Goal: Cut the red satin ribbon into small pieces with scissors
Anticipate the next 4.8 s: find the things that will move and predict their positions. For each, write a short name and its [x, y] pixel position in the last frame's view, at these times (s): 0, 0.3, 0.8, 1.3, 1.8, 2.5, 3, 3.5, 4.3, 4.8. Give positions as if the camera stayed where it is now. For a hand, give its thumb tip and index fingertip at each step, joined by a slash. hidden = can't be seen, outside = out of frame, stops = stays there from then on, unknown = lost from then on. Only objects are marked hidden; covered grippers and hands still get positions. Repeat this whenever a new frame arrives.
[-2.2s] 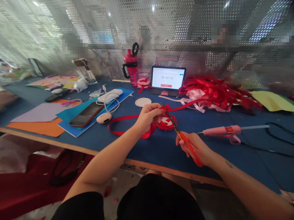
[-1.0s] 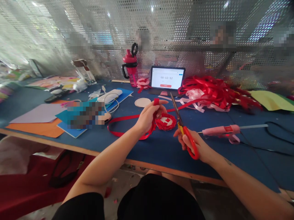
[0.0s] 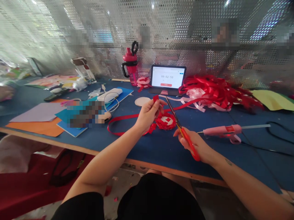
left hand: [162, 100]/[165, 105] [159, 103]/[161, 104] [159, 99]/[157, 102] [163, 103]/[161, 107] [165, 106]/[161, 109] [165, 106]/[162, 110] [164, 104]/[162, 108] [162, 105]/[162, 105] [166, 108]/[162, 110] [164, 107]/[160, 111]
right hand: [178, 138]/[176, 138] [178, 138]/[176, 138] [176, 139]/[176, 139] [175, 140]/[176, 139] [178, 137]/[177, 143] [178, 136]/[179, 145] [178, 135]/[178, 141] [180, 138]/[176, 137] [176, 140]/[178, 141] [176, 139]/[180, 141]

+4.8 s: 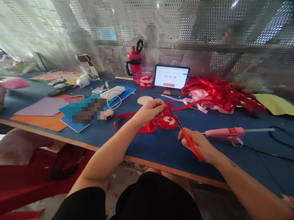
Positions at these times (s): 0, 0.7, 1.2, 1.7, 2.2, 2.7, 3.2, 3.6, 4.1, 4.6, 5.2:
red and yellow handled scissors: [182, 129] [182, 130] [184, 128] [185, 128] [183, 129] [183, 129] [182, 129] [182, 129] [183, 130] [187, 124] [191, 123]
long red satin ribbon: [131, 115] [132, 115] [132, 115] [131, 114] [133, 114] [133, 114] [133, 114] [134, 115] [134, 115] [136, 114] [138, 113]
left hand: [168, 106]/[164, 111] [168, 106]/[165, 112] [165, 105]/[166, 108] [165, 102]/[162, 103] [165, 103]/[166, 105] [164, 101]/[164, 105] [166, 104]/[164, 107] [169, 105]/[165, 109] [169, 105]/[165, 109] [175, 112]/[172, 116] [187, 131]/[180, 133]
right hand: [178, 139]/[182, 141] [180, 136]/[183, 144] [181, 132]/[181, 139] [182, 139]/[180, 137] [178, 140]/[180, 140] [178, 138]/[180, 139] [178, 138]/[180, 140] [179, 136]/[181, 141] [182, 137]/[183, 143] [181, 131]/[183, 136] [182, 132]/[183, 134]

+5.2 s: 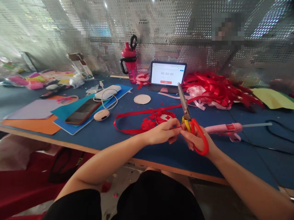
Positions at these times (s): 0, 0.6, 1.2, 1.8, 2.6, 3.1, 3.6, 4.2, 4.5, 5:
red and yellow handled scissors: [188, 120] [194, 117] [179, 131] [178, 130] [180, 130] [182, 125] [188, 123] [191, 119] [182, 125] [179, 129]
left hand: [184, 129]/[178, 131] [181, 125]/[176, 131] [160, 101]/[159, 109] [163, 104]/[161, 112] [163, 105]/[160, 112] [166, 103]/[166, 110] [184, 129]/[177, 136] [174, 114]/[171, 118] [161, 102]/[160, 106] [161, 103]/[160, 107]
right hand: [180, 130]/[181, 132] [187, 126]/[185, 128] [180, 145]/[176, 141] [181, 144]/[176, 141] [177, 137]/[182, 145] [181, 131]/[180, 140] [182, 132]/[183, 135] [190, 132]/[181, 131] [183, 138]/[176, 137] [180, 143]/[178, 142]

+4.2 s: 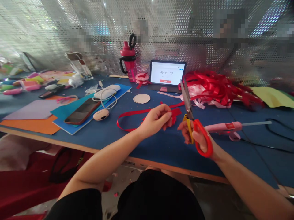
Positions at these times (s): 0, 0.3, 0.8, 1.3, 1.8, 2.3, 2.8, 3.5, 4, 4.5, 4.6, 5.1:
red and yellow handled scissors: [191, 119] [182, 124] [178, 128] [179, 130] [179, 129] [181, 127] [180, 127] [178, 129] [178, 129] [181, 125] [182, 123] [183, 123]
left hand: [173, 113]/[170, 117] [160, 101]/[159, 106] [160, 102]/[159, 106] [161, 103]/[160, 107] [161, 103]/[159, 107] [160, 96]/[159, 100] [161, 98]/[159, 101] [163, 105]/[159, 107] [163, 106]/[159, 107] [162, 104]/[161, 104] [161, 106]/[164, 104] [166, 103]/[161, 106]
right hand: [190, 131]/[181, 130] [183, 138]/[176, 136] [180, 142]/[178, 142] [179, 136]/[179, 144] [177, 135]/[182, 145] [180, 136]/[177, 140] [177, 136]/[178, 140] [177, 137]/[177, 141] [177, 135]/[180, 144] [179, 131]/[180, 139] [181, 128]/[181, 138] [181, 133]/[178, 135]

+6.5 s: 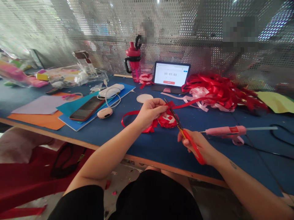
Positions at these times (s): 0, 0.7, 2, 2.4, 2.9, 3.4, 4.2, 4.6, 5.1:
left hand: [170, 107]/[166, 109] [169, 105]/[166, 107] [170, 105]/[167, 107] [169, 107]/[167, 108] [168, 106]/[165, 109] [167, 102]/[167, 103] [169, 104]/[165, 107] [169, 105]/[165, 107] [167, 104]/[164, 105]

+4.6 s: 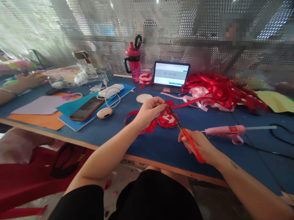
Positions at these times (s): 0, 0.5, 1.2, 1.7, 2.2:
red and yellow handled scissors: [182, 130] [183, 127] [179, 128] [179, 128] [199, 125]
long red satin ribbon: [134, 112] [134, 113] [170, 100] stops
left hand: [168, 105]/[164, 107] [166, 104]/[163, 105] [167, 94]/[169, 90] [173, 89]/[174, 83] [172, 88]/[174, 83]
right hand: [180, 136]/[181, 143] [180, 133]/[181, 141] [184, 131]/[172, 145] [187, 128]/[175, 148] [191, 132]/[182, 149]

